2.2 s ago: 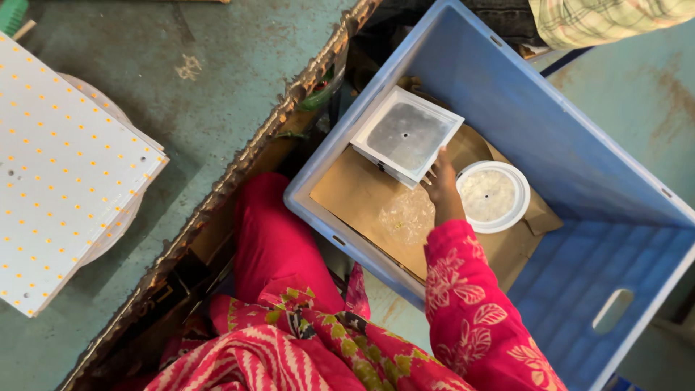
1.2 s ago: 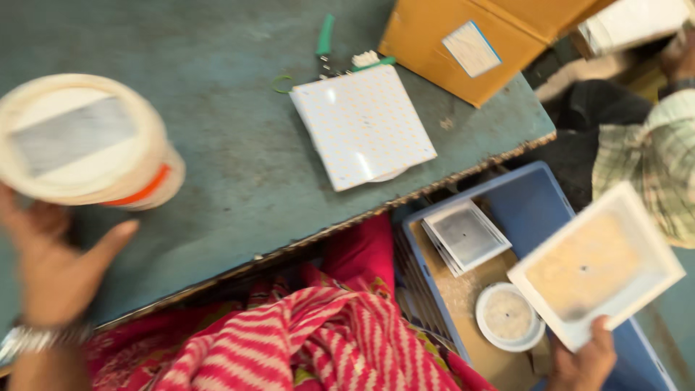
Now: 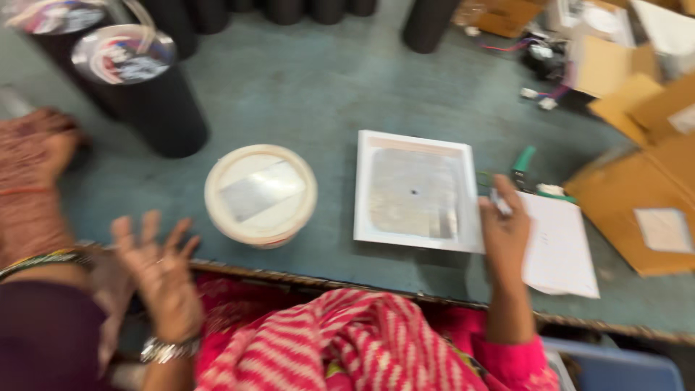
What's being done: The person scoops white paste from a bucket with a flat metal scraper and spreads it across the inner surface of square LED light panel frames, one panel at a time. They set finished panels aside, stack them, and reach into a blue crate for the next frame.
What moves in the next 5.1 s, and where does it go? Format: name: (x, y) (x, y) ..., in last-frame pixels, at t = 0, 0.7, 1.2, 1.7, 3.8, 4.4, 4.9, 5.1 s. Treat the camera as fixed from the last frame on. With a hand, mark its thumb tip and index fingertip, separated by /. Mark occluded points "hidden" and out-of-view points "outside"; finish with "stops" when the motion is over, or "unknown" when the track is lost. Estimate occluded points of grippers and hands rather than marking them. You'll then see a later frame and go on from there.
white square light panel frame: (417, 192) (410, 190) (410, 190) (410, 190) (410, 190) (410, 190) (420, 186) (434, 185)
white paste bucket with orange stripe: (262, 199) (262, 199) (279, 188) (303, 158) stops
round white bucket lid: (261, 193) (261, 193) (279, 175) (306, 148) (275, 78) (294, 93) stops
flat metal scraper: (262, 190) (274, 178) (320, 118) (450, 197) (474, 235) (475, 164) (315, 115) (311, 115)
left hand: (174, 258)/(123, 220) (205, 234)/(191, 202) (281, 228)/(245, 197) (258, 178)/(253, 173) (234, 53)/(248, 54) (260, 188)/(263, 184) (401, 207)/(377, 189) (423, 189)/(425, 186)
right hand: (480, 200)/(494, 179) (293, 193)/(269, 158) (336, 136)/(339, 113) (456, 210)/(464, 201) (483, 243)/(490, 240) (484, 182)/(500, 180) (319, 117)/(305, 109) (314, 115)/(305, 110)

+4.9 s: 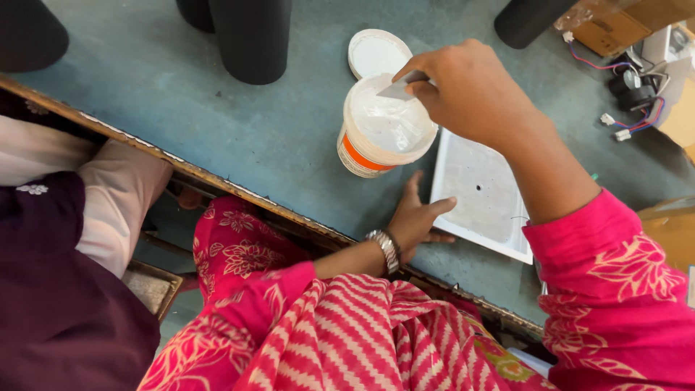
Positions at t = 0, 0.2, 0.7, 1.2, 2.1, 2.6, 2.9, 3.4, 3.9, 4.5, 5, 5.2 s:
white square light panel frame: (481, 189) (490, 191) (493, 189) (495, 187) (497, 186) (491, 182) (486, 184) (481, 188) stops
flat metal scraper: (404, 86) (394, 85) (410, 101) (415, 110) (402, 101) (421, 51) (481, 39) (506, 161) (461, 165) (454, 189) (456, 197) (460, 201)
left hand: (453, 204)/(427, 179) (476, 193)/(475, 191) (477, 195)/(478, 192) (479, 196)/(482, 189) (482, 196)/(483, 194) (470, 192)/(474, 187) (465, 196)/(467, 181) (453, 200)/(458, 183) (448, 170)/(455, 177) (428, 147)/(465, 171) (435, 150)/(465, 172) (439, 152)/(467, 173)
right hand: (415, 89)/(403, 76) (406, 86)/(396, 78) (424, 106)/(411, 98) (419, 117)/(407, 109) (393, 103)/(384, 97) (423, 54)/(413, 35) (491, 40)/(486, 24) (519, 170)/(515, 153) (464, 197)/(451, 176) (466, 213)/(450, 199) (468, 222)/(452, 210) (472, 227)/(457, 214)

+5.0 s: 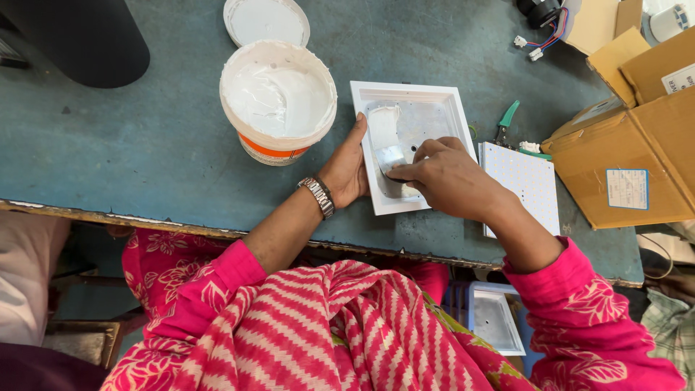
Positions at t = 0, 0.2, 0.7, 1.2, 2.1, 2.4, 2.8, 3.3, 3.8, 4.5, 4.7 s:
flat metal scraper: (392, 162) (397, 165) (429, 175) (444, 143) (418, 98) (403, 93) (397, 114) (406, 164) (398, 114) (387, 107) (386, 119)
left hand: (359, 114)/(399, 130) (364, 116)/(401, 130) (382, 115)/(412, 130) (383, 121)/(410, 137) (374, 111)/(408, 128) (374, 111)/(409, 130) (370, 111)/(407, 127) (366, 110)/(407, 130) (365, 109)/(404, 128) stops
right hand: (410, 186)/(392, 176) (414, 190)/(396, 180) (447, 180)/(431, 173) (440, 142)/(447, 133) (426, 100)/(427, 92) (405, 101)/(404, 91) (399, 121)/(392, 110) (413, 173)/(403, 167) (412, 113)/(399, 109) (397, 109)/(385, 104) (397, 124)/(388, 118)

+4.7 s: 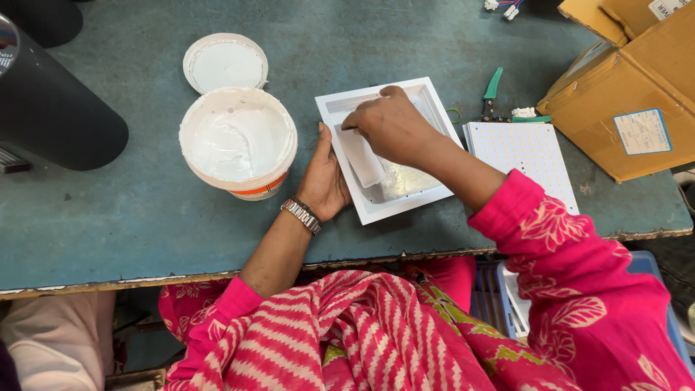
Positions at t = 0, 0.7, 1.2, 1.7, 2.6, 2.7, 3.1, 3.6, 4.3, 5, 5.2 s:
white square light panel frame: (392, 149) (393, 148) (394, 155) (391, 187) (394, 189) stops
flat metal scraper: (350, 129) (373, 191) (372, 207) (354, 208) (358, 216) (366, 220) (402, 244) (396, 219) (382, 209) (414, 225) (374, 182)
left hand: (320, 124)/(367, 132) (320, 124)/(371, 130) (335, 135)/(367, 144) (345, 130)/(365, 144) (349, 135)/(369, 146) (350, 134)/(368, 144) (348, 138)/(365, 144) (348, 140)/(369, 149) (353, 139)/(374, 148) stops
right hand: (361, 132)/(351, 128) (399, 195)/(374, 191) (396, 209)/(374, 203) (376, 210)/(349, 211) (387, 220)/(353, 219) (389, 229)/(361, 224) (428, 252)/(397, 244) (431, 226)/(392, 221) (414, 216)/(378, 212) (442, 235)/(411, 223) (390, 191)/(375, 179)

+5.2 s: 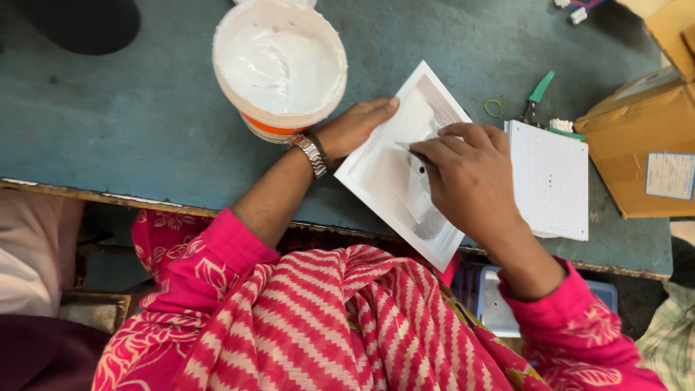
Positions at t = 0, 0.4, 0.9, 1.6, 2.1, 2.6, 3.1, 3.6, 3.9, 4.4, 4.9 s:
white square light panel frame: (422, 167) (435, 138) (427, 135) (427, 157) stops
flat metal scraper: (415, 151) (399, 122) (396, 175) (380, 172) (420, 206) (453, 235) (436, 120) (418, 188) (438, 196) (430, 108) (443, 119)
left hand: (395, 102)/(413, 114) (394, 92)/(403, 75) (396, 92)/(401, 75) (397, 102)/(408, 95) (391, 104)/(408, 99) (390, 106)/(406, 102) (391, 104)/(406, 98) (392, 105)/(406, 101) (396, 108)/(407, 97) (402, 111)/(411, 98) (400, 113)/(410, 102)
right hand: (429, 164)/(417, 147) (409, 127)/(404, 121) (402, 180)/(384, 163) (409, 179)/(370, 171) (450, 222)/(417, 209) (476, 254)/(449, 237) (442, 121)/(429, 110) (443, 203)/(415, 187) (469, 208)/(439, 196) (460, 122)/(429, 110) (470, 129)/(441, 120)

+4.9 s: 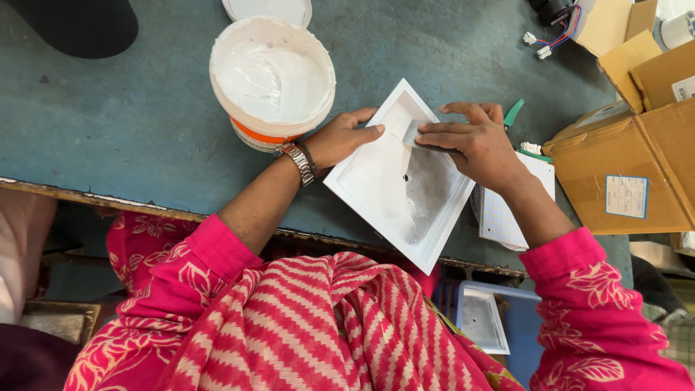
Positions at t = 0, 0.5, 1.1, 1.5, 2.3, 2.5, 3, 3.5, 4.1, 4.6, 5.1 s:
white square light panel frame: (404, 176) (401, 176) (400, 174) (403, 176) (410, 181) (411, 188) stops
flat metal scraper: (422, 137) (445, 168) (434, 144) (415, 144) (468, 164) (457, 157) (440, 153) (433, 182) (436, 195) (447, 212) (462, 158)
left hand: (383, 129)/(393, 120) (379, 131)/(388, 120) (377, 122)/(388, 122) (381, 121)/(392, 122) (382, 153)/(382, 143) (374, 174)/(371, 140) (374, 174)/(369, 135) (373, 176)/(368, 136) (374, 176)/(368, 136) (372, 177)/(368, 137) (377, 174)/(370, 134)
right hand: (447, 148)/(420, 138) (473, 187)/(444, 170) (452, 158)/(434, 145) (448, 154)/(414, 148) (484, 177)/(476, 163) (469, 163)/(462, 156) (451, 162)/(443, 151) (448, 204)/(431, 181) (448, 220)/(438, 194) (467, 230)/(449, 211) (474, 165)/(469, 150)

